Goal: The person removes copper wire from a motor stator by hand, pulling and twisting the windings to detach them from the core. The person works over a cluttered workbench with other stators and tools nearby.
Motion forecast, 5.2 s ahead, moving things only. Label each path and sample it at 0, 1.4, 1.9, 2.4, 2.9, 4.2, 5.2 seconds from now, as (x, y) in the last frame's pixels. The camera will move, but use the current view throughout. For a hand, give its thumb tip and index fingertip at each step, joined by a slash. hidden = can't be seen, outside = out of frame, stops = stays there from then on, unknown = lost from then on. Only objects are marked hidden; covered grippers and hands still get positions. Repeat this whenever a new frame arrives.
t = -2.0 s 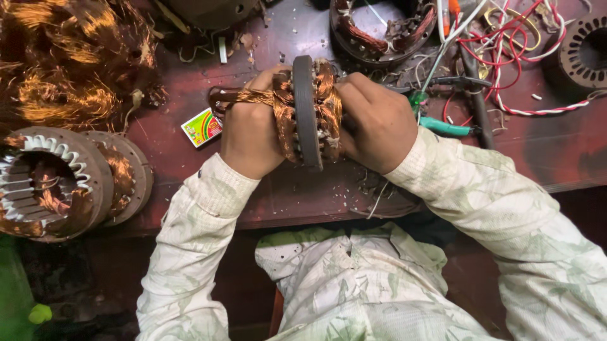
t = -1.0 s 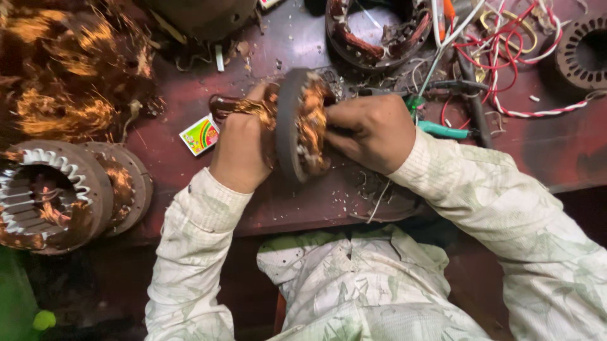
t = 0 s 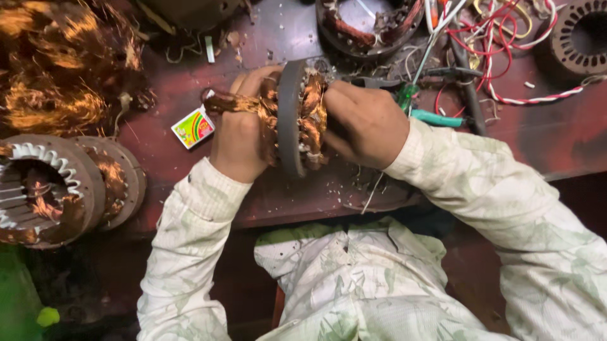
thin grey stator with copper windings: (295, 117) (307, 118) (312, 115) (313, 117) (310, 115) (319, 114) (340, 115)
loop of copper wire: (232, 103) (239, 103) (236, 99) (237, 104) (235, 104) (235, 107) (239, 151)
left hand: (290, 120)/(288, 79) (291, 119)/(293, 94) (289, 124)/(287, 83) (293, 123)/(290, 83) (289, 124)/(289, 84) (289, 128)/(291, 90) (258, 159)/(259, 124)
right hand: (325, 132)/(327, 109) (328, 126)/(331, 103) (328, 133)/(321, 100) (322, 143)/(316, 112) (323, 140)/(323, 117) (324, 130)/(328, 116) (365, 124)/(352, 78)

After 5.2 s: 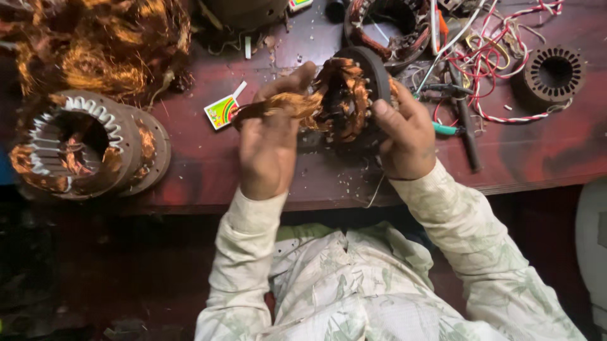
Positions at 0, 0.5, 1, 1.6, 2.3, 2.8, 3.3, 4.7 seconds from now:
thin grey stator with copper windings: (356, 99) (349, 99) (331, 109) (309, 136) (299, 135) (302, 143) (303, 130) (301, 143)
loop of copper wire: (275, 107) (248, 142) (252, 147) (252, 147) (252, 147) (252, 147) (252, 147) (243, 122)
left hand: (288, 120)/(291, 90) (197, 161)/(216, 171) (236, 140)/(206, 104) (301, 117)/(310, 78) (305, 116)/(311, 73) (295, 118)/(317, 88) (299, 126)/(310, 84) (267, 163)/(280, 142)
right hand: (379, 105)/(367, 70) (365, 127)/(368, 82) (338, 160)/(354, 103) (365, 150)/(367, 118) (317, 126)/(327, 112) (326, 125)/(322, 106) (334, 124)/(341, 99) (338, 143)/(326, 127)

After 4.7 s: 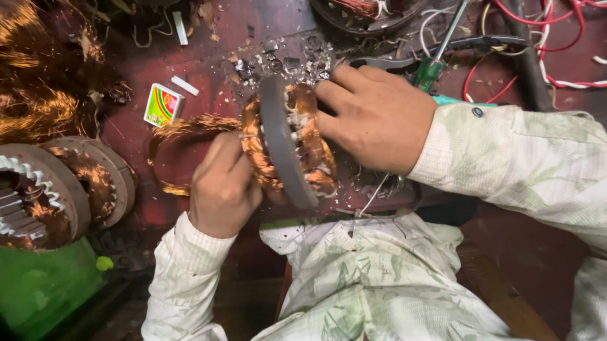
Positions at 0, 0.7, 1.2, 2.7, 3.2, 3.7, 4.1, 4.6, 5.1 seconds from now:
thin grey stator with copper windings: (287, 142) (281, 142) (307, 130) (296, 130) (311, 136) (323, 128) (322, 121) (321, 132) (316, 131)
loop of copper wire: (190, 152) (179, 152) (196, 164) (151, 183) (201, 183) (197, 181) (208, 176) (202, 189) (217, 166)
left hand: (253, 167)/(261, 142) (235, 188)/(234, 167) (212, 208)/(179, 200) (231, 141)/(229, 145) (211, 156)/(191, 166) (177, 165)/(175, 137) (188, 162)/(187, 132) (206, 167)/(186, 143) (214, 150)/(197, 146)
right hand: (337, 133)/(318, 114) (336, 137)/(331, 126) (354, 145)/(355, 129) (347, 139)/(337, 121) (350, 144)/(336, 125) (353, 143)/(343, 126) (350, 150)/(331, 126) (342, 149)/(326, 127) (340, 155)/(322, 131)

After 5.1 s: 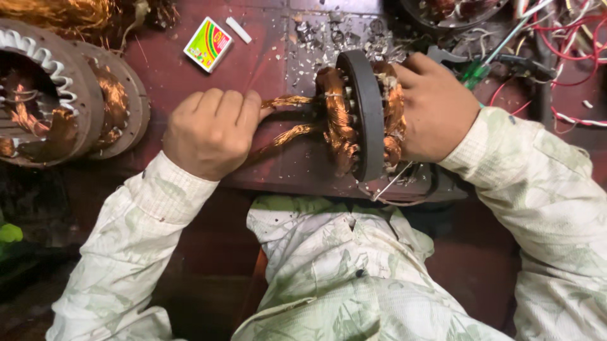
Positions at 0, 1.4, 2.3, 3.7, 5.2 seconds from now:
thin grey stator with copper windings: (361, 116) (355, 140) (356, 140) (372, 127) (354, 140)
loop of copper wire: (270, 121) (300, 75) stops
left hand: (263, 109)/(247, 100) (395, 185)/(399, 84) (385, 187)/(393, 87) (385, 178)/(380, 77) (373, 186)/(400, 84)
right hand: (379, 142)/(368, 117) (355, 119)/(367, 82) (360, 113)/(366, 81) (407, 104)/(411, 74) (362, 150)/(361, 124)

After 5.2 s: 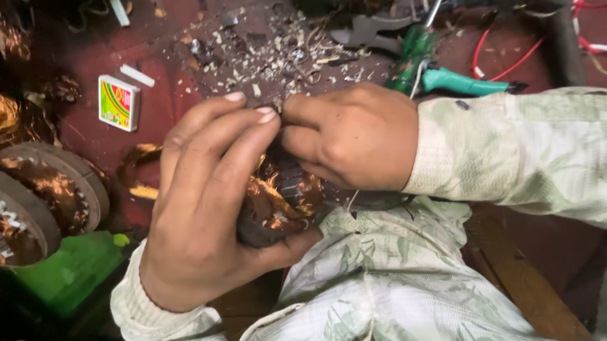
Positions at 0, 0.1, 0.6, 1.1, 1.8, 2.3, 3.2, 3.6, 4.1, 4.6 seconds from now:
thin grey stator with copper windings: (273, 180) (274, 181) (274, 182) (271, 178) (274, 179) (267, 181) (268, 172) (268, 171) (264, 172) (258, 167)
left hand: (309, 228)/(269, 125) (307, 226)/(270, 125) (308, 222)/(278, 125) (308, 226)/(273, 117) (311, 227)/(284, 126) (306, 226)/(280, 122) (305, 215)/(250, 106) (307, 212)/(253, 105) (306, 208)/(241, 100) (322, 230)/(198, 97)
right hand: (308, 166)/(293, 141) (308, 165)/(292, 142) (302, 162)/(282, 140) (314, 156)/(294, 134) (299, 163)/(282, 134) (291, 169)/(277, 143) (299, 138)/(274, 112) (305, 148)/(287, 122) (293, 172)/(261, 148) (281, 142)/(277, 106)

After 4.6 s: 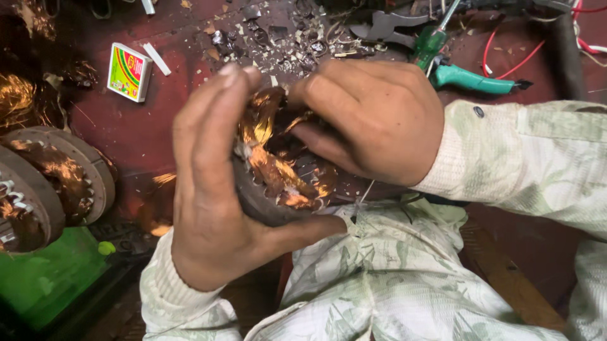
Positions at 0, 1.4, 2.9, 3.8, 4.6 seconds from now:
thin grey stator with copper windings: (280, 156) (294, 152) (267, 154) (252, 147) (237, 141)
left hand: (337, 221)/(236, 81) (354, 191)/(288, 72) (288, 195)/(199, 99) (252, 166)/(219, 104) (213, 153)/(193, 94)
right hand: (300, 135)/(300, 98) (333, 148)/(312, 120) (330, 82)/(329, 88) (337, 157)/(285, 150) (284, 104)/(265, 123)

